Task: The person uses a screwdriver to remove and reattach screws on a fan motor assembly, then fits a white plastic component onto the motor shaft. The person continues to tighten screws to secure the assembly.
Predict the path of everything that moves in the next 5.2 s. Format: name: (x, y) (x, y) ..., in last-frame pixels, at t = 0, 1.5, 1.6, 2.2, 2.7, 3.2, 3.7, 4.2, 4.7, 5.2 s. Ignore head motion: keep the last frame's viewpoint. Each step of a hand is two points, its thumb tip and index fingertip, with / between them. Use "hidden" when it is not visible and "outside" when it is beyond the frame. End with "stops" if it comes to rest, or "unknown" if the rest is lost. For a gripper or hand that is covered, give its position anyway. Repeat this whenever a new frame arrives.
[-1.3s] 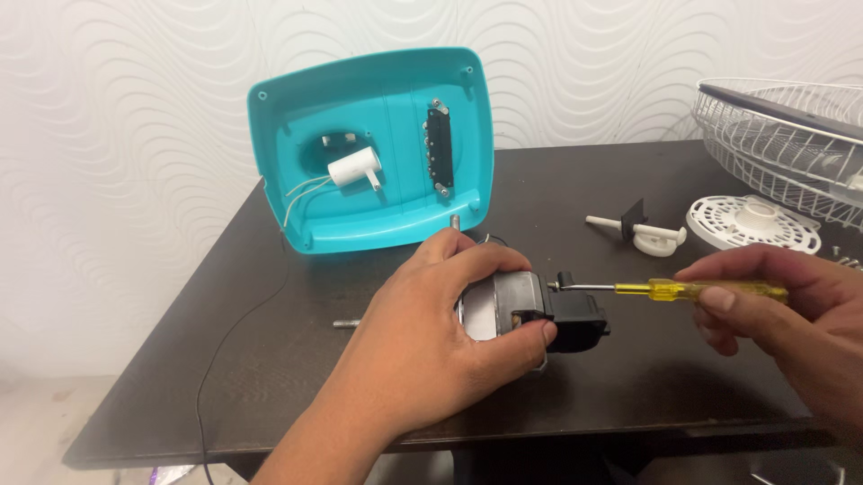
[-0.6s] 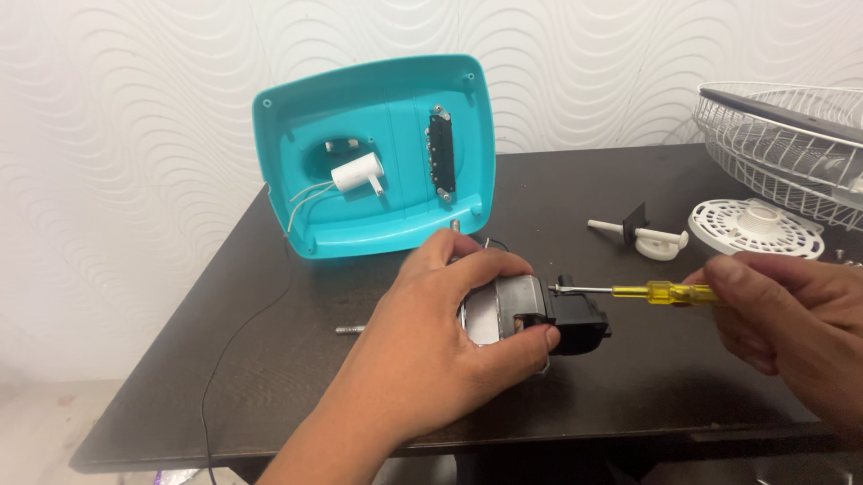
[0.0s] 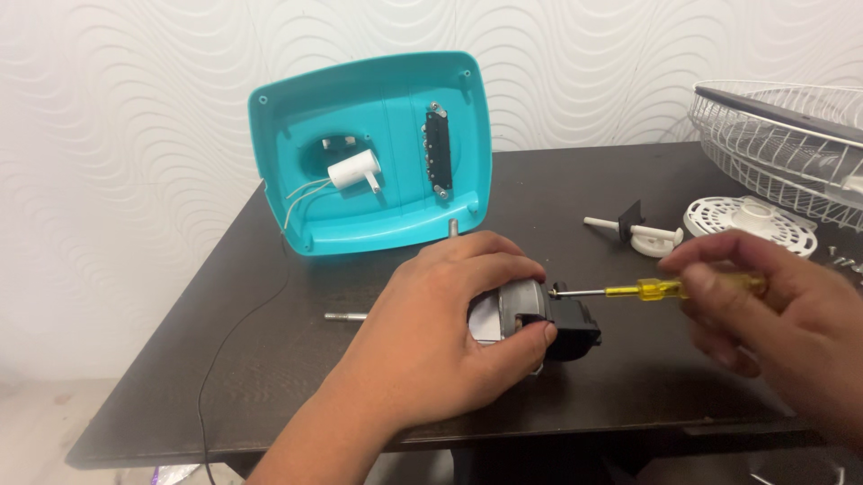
metal fan motor with black gearbox: (512, 311) (506, 309) (505, 309) (502, 305) (502, 307) (502, 319) (498, 326) (496, 336) stops
yellow-handled screwdriver: (658, 288) (658, 293) (657, 294) (651, 296) (653, 293) (637, 306) (634, 312) (636, 313) (648, 314) (644, 317)
small metal screw: (553, 294) (546, 291) (546, 291) (542, 280) (542, 288) (533, 300) (530, 299) (528, 305) stops
left hand: (545, 339)/(536, 281) (537, 342)/(528, 280) (533, 341)/(524, 284) (533, 338)/(521, 273) (532, 338)/(521, 277) (526, 336)/(510, 289) (528, 346)/(511, 297) (525, 363)/(509, 305) (526, 371)/(512, 310) (523, 372)/(510, 306)
right hand: (696, 276)/(682, 280) (684, 299)/(678, 294) (696, 289)/(679, 295) (681, 293)/(666, 293) (686, 296)/(673, 296) (655, 317)/(653, 312) (646, 320)/(643, 305) (654, 314)/(649, 322) (641, 333)/(647, 317) (645, 335)/(652, 308)

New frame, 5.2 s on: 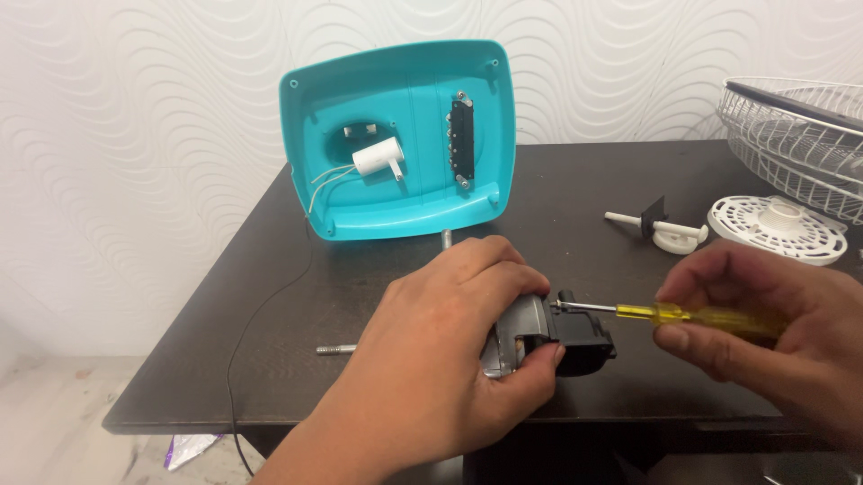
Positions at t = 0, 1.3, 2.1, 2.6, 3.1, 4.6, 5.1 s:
yellow-handled screwdriver: (669, 315) (668, 301) (632, 296) (625, 278) (603, 275) (595, 290) (606, 286)
left hand: (553, 364)/(540, 298) (558, 366)/(543, 301) (569, 354)/(552, 299) (565, 350)/(546, 263) (561, 352)/(518, 246) (552, 352)/(521, 258) (556, 359)/(516, 260)
right hand: (669, 333)/(677, 306) (681, 303)/(673, 298) (591, 314)/(588, 309) (580, 302)/(585, 303) (571, 302)/(557, 289) (570, 306)/(563, 298) (574, 302)/(562, 294)

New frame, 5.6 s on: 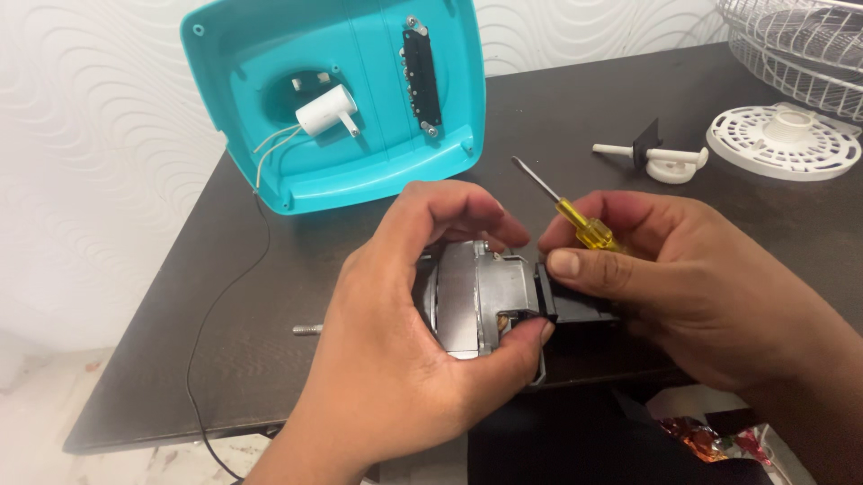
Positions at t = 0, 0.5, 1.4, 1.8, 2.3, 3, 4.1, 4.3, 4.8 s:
metal fan motor with black gearbox: (499, 303) (496, 303) (496, 302) (497, 303) (491, 297) (499, 314) (504, 315) (494, 320) (478, 325)
yellow-handled screwdriver: (593, 233) (607, 246) (607, 249) (661, 254) (682, 261) (682, 265) (657, 253) (648, 259) (662, 248)
small metal screw: hidden (545, 273) (543, 272) (543, 272) (539, 266) (549, 283) (570, 299) (548, 298) (519, 291)
left hand: (539, 337)/(493, 221) (542, 341)/(499, 209) (543, 338)/(498, 211) (540, 336)/(494, 212) (536, 329)/(493, 215) (550, 358)/(513, 232) (543, 357)/(516, 271) (535, 356)/(509, 270) (517, 364)/(496, 280)
right hand: (562, 260)/(552, 250) (578, 258)/(568, 262) (588, 262)/(579, 263) (664, 258)/(678, 235) (677, 275)/(684, 251) (692, 284)/(695, 254) (699, 275)/(698, 252) (695, 238)/(669, 262) (697, 212)/(688, 238)

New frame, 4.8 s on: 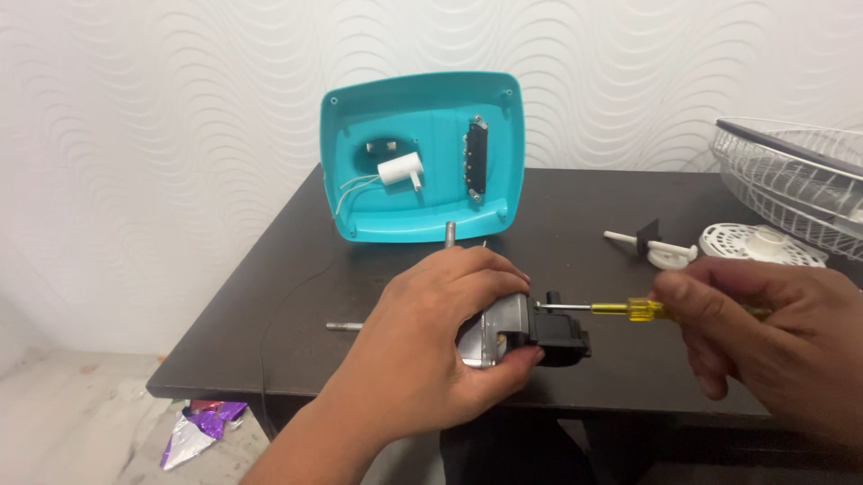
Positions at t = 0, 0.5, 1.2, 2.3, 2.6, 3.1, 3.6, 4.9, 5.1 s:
metal fan motor with black gearbox: (503, 329) (496, 330) (495, 321) (490, 321) (489, 320) (486, 322) (485, 322) (495, 332) (500, 321)
yellow-handled screwdriver: (643, 310) (646, 307) (642, 293) (634, 300) (627, 299) (626, 299) (618, 296) (597, 333) (668, 276)
small metal screw: (538, 304) (534, 307) (530, 296) (528, 297) (524, 296) (522, 299) (516, 298) (528, 313) (521, 277)
left hand: (527, 361)/(520, 299) (522, 362)/(516, 297) (523, 350)/(511, 288) (516, 352)/(504, 293) (517, 352)/(505, 290) (515, 357)/(504, 291) (515, 353)/(505, 290) (523, 365)/(513, 307) (531, 349)/(515, 291)
right hand: (670, 285)/(664, 306) (660, 296)/(664, 291) (662, 284)/(672, 279) (652, 293)/(647, 295) (639, 298)/(641, 297) (643, 289)/(647, 305) (613, 309)/(606, 288) (589, 325)/(597, 357) (686, 286)/(669, 295)

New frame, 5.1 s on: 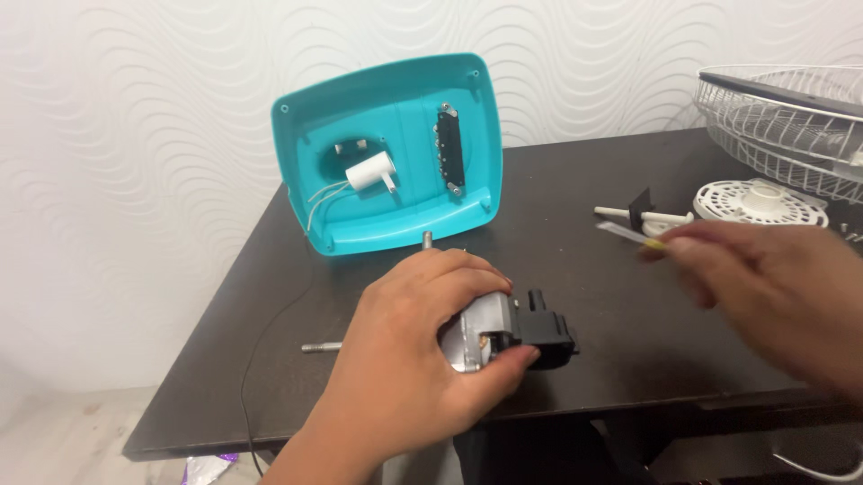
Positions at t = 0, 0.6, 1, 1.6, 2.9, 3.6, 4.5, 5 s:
metal fan motor with black gearbox: (485, 330) (471, 313) (461, 308) (463, 305) (423, 305) (441, 297) (433, 289) (442, 285)
yellow-handled screwdriver: (662, 248) (731, 272) stops
small metal screw: hidden hidden hidden hidden (471, 273) (485, 297) (473, 278) (473, 279)
left hand: (521, 356)/(497, 295) (514, 336)/(482, 276) (503, 327)/(473, 275) (505, 325)/(474, 272) (452, 324)/(435, 265) (471, 315)/(445, 260) (468, 304)/(431, 247) (467, 307)/(442, 252)
right hand: (682, 256)/(665, 266) (778, 234)/(787, 219) (795, 233)/(802, 221) (792, 233)/(800, 223) (485, 277)/(471, 251) (495, 301)/(494, 285) (489, 285)/(486, 272) (490, 280)/(498, 274)

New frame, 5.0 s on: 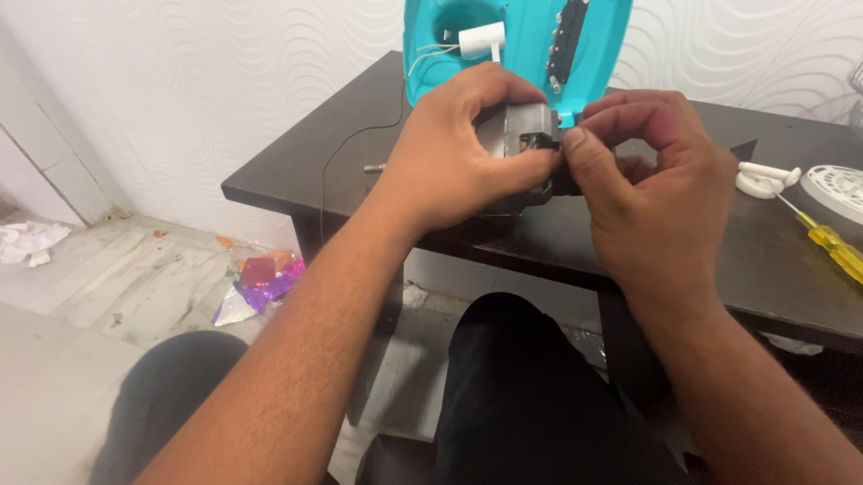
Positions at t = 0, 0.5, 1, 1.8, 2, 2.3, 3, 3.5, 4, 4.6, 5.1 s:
right hand: (579, 133)/(587, 135) (579, 148)/(577, 139) (568, 154)/(566, 141) (563, 141)/(571, 129) (559, 149)/(568, 137) (576, 133)/(568, 136) (571, 135)/(563, 130) (573, 139)/(573, 133) (571, 133)/(576, 136) (569, 145)/(567, 130) (572, 135)/(567, 129)

